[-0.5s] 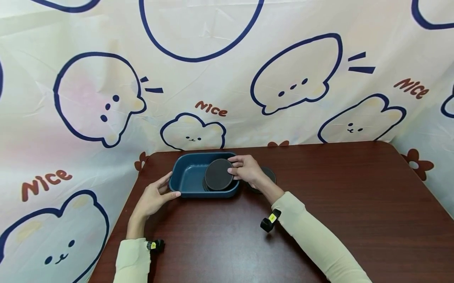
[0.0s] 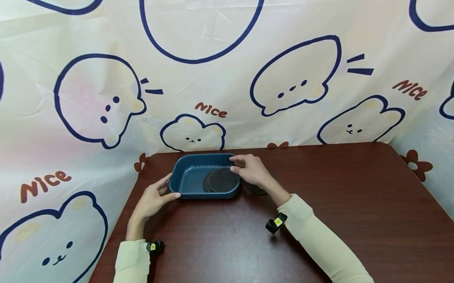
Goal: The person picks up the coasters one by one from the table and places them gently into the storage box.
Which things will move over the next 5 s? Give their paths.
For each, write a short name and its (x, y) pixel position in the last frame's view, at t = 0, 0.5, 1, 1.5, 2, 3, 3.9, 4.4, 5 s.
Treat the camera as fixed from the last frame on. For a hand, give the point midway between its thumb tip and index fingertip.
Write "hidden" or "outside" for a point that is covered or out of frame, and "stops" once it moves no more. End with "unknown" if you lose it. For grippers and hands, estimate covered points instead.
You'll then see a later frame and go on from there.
round dark gray coaster: (258, 186) (258, 186) (258, 186) (260, 182) (261, 182) (266, 183) (269, 180) (270, 176) (268, 173)
right hand: (226, 163) (253, 159) (260, 168) (257, 176) (260, 174) (266, 174) (272, 172) (274, 169) (273, 165)

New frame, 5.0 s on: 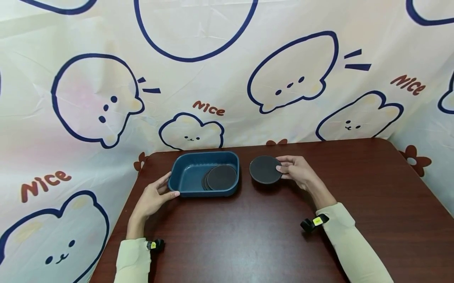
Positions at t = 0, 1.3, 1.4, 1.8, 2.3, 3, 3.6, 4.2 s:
round dark gray coaster: (265, 170) (256, 164) (254, 164) (248, 164) (241, 164) (231, 166) (222, 170) (219, 172)
right hand: (272, 162) (262, 157) (261, 157) (254, 158) (248, 157) (237, 160) (229, 161) (224, 163)

